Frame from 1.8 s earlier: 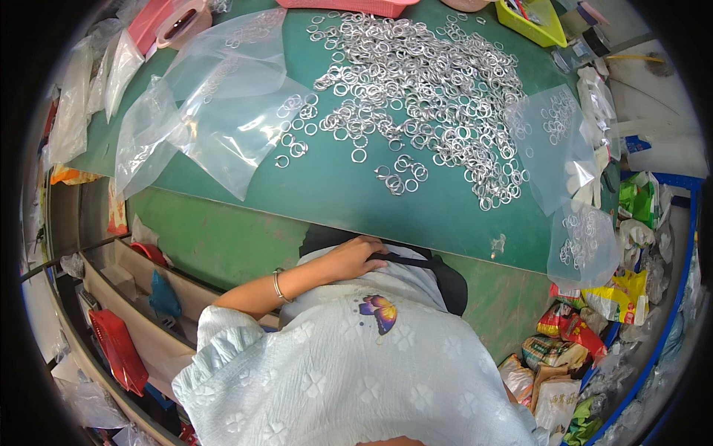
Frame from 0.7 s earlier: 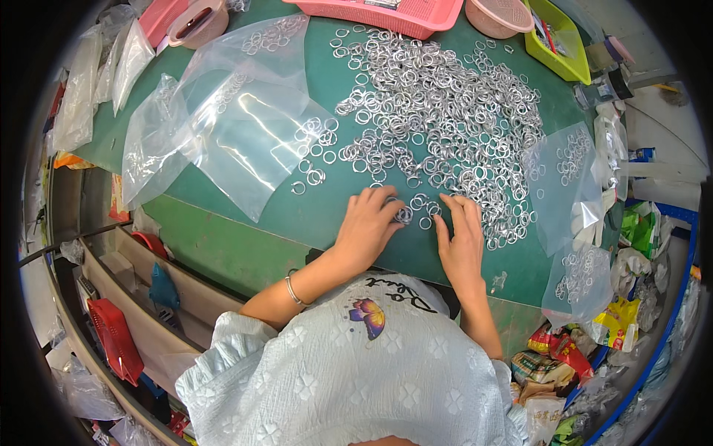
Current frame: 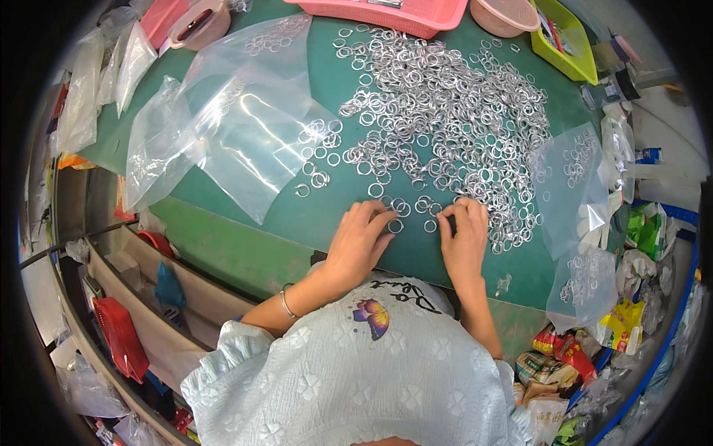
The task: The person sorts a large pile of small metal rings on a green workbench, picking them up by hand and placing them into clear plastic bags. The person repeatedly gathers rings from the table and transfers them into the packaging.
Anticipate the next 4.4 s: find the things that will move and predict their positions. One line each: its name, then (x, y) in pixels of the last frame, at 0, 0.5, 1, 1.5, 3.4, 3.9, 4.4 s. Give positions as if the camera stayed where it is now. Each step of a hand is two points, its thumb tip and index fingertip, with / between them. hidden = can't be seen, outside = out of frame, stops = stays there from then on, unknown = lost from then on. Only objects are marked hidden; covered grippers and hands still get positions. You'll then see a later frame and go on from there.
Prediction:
left hand: (388, 238)/(394, 216) (373, 183)/(379, 169) (356, 183)/(357, 172) (375, 174)/(384, 158) (359, 209)/(378, 208) (347, 219)/(362, 218) (333, 220)/(340, 205)
right hand: (440, 218)/(449, 205) (443, 215)/(449, 207) (418, 174)/(426, 166) (412, 171)/(419, 159) (399, 190)/(411, 189) (360, 193)/(364, 174) (358, 185)/(369, 180)

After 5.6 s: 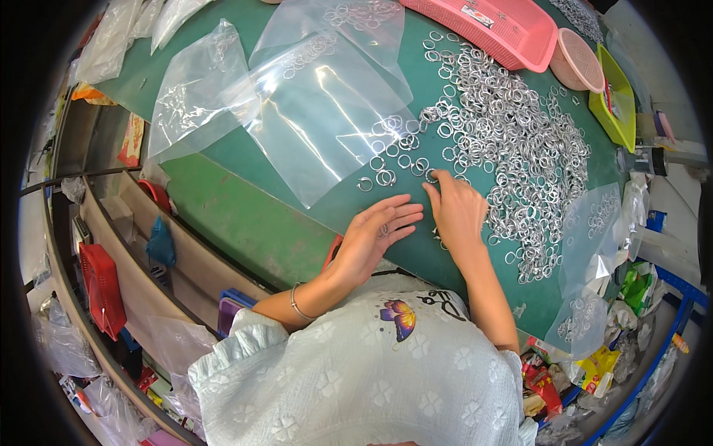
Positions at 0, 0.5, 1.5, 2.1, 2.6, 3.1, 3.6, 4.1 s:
handful of metal rings: (384, 230) (389, 237) (370, 222) hidden hidden hidden hidden hidden
small tangle of metal rings: hidden hidden hidden (392, 182) (401, 189) (429, 214) (439, 240) (463, 215)
left hand: (392, 207)/(408, 198) (396, 213)/(414, 216) (394, 210)/(390, 196) (382, 194)/(381, 180) (387, 192)/(386, 185) (395, 212)/(404, 213) (406, 229)/(417, 237) (412, 194)/(416, 187)
right hand: (432, 186)/(437, 184) (419, 171)/(429, 165) (416, 204)/(417, 202) (410, 189)/(407, 182) (408, 193)/(407, 187) (438, 211)/(430, 218) (445, 240)/(434, 239) (462, 214)/(453, 212)

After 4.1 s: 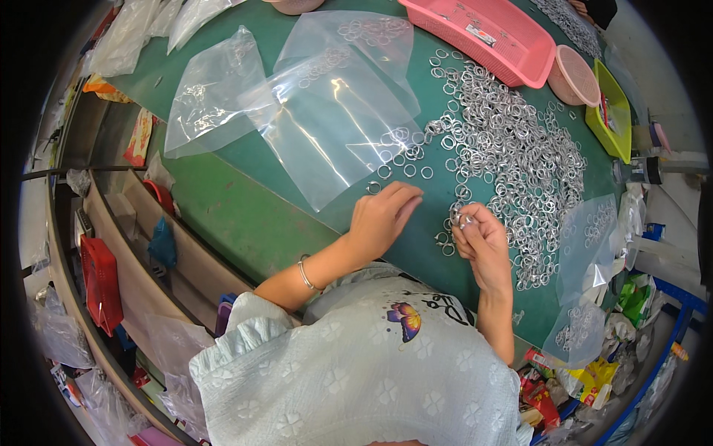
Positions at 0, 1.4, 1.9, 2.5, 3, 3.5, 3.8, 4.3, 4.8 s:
handful of metal rings: hidden (332, 236) (341, 225) (418, 227) hidden hidden hidden hidden (484, 262)
left hand: (417, 201)/(421, 194) (325, 216)/(336, 209) (330, 207)/(354, 199) (403, 198)/(438, 201) (422, 222)/(440, 231) (459, 239)/(474, 229) (450, 219)/(463, 213) (469, 214)/(469, 209) (508, 245)/(506, 251)
right hand: (464, 219)/(455, 218) (283, 153)/(289, 164) (379, 145)/(346, 150) (499, 208)/(457, 187) (473, 245)/(466, 243) (505, 248)/(513, 240) (523, 260)/(526, 255) (527, 264)/(531, 259) (512, 260)/(514, 259)

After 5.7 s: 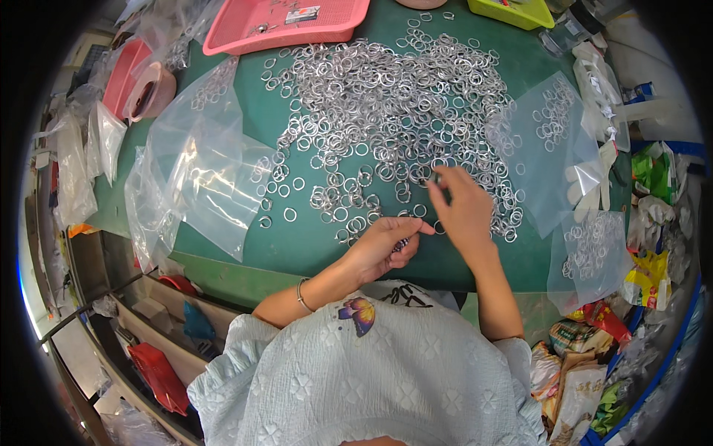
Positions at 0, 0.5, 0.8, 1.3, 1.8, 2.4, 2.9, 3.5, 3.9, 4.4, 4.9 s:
handful of metal rings: (400, 244) (395, 244) (392, 245) (392, 246) (392, 248) (385, 244) (382, 239) (371, 245) (374, 255) (348, 240) hidden
small bunch of metal rings: hidden hidden hidden hidden hidden (431, 188) (419, 202) (404, 200) hidden hidden hidden
cluster of metal rings: hidden hidden hidden hidden hidden hidden hidden (348, 196) (348, 196) (348, 196) (398, 190)
left hand: (418, 217)/(430, 231) (411, 219)/(425, 230) (407, 222)/(422, 232) (408, 223)/(422, 234) (409, 223)/(423, 233) (399, 220)/(414, 228) (378, 210)/(405, 218) (375, 221)/(393, 230) (384, 230)/(404, 232) (339, 209)/(368, 209) (342, 232)/(322, 266)
right hand: (430, 186)/(434, 171) (432, 188)/(435, 176) (449, 188)/(454, 175) (433, 185)/(440, 178) (408, 177)/(421, 174) (411, 186)/(417, 193) (434, 155)/(402, 183) (414, 170)/(402, 165) (399, 172)/(396, 163) (364, 212)/(360, 202) (393, 197)/(390, 182)

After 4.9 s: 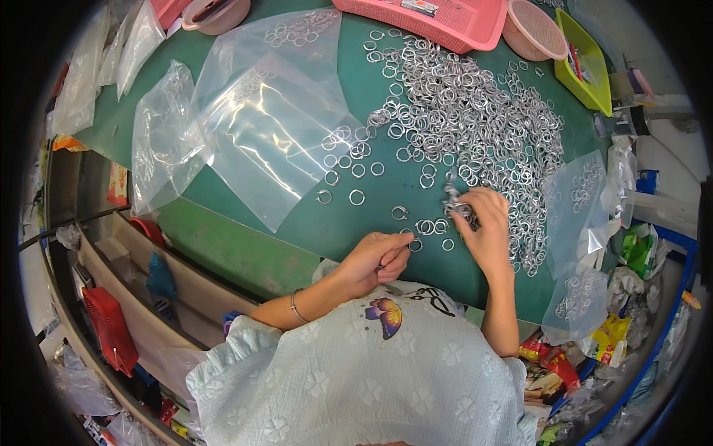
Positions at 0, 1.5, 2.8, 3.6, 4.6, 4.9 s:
handful of metal rings: hidden (393, 265) (359, 260) (331, 264) (222, 214) (255, 210)
left hand: (409, 231)/(380, 259) (412, 249)/(424, 248) (344, 239)/(358, 241) (329, 241)/(344, 233) (206, 204)/(210, 184) (242, 200)/(256, 176)
right hand: (458, 212)/(463, 198) (473, 213)/(476, 207) (439, 252)/(444, 249) (397, 241)/(397, 228) (329, 205)/(316, 181) (349, 235)/(337, 212)

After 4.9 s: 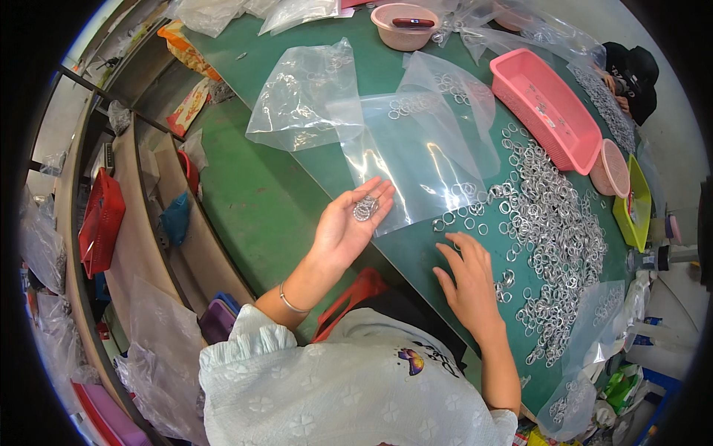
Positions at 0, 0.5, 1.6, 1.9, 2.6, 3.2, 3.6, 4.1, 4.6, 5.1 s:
handful of metal rings: (364, 209) (398, 216) (429, 260) (456, 291) hidden hidden hidden hidden hidden hidden
few metal rings: hidden hidden hidden hidden hidden hidden hidden hidden (495, 313) (437, 345)
left hand: (364, 192)/(379, 181) (384, 193)/(415, 185) (429, 239)/(452, 235) (461, 280)/(475, 273) (572, 344)/(571, 344) (541, 347)/(549, 341) (468, 307)/(489, 296) (453, 354)/(463, 350) (451, 357)/(457, 361) (455, 330)/(456, 352)
right hand: (440, 271)/(443, 247) (444, 297)/(447, 276) (444, 282)/(450, 275) (526, 320)/(524, 308) (583, 359)/(582, 361) (538, 365)/(546, 354) (506, 340)/(514, 324) (504, 332)/(514, 319) (492, 320)/(496, 317) (470, 341)/(478, 330)

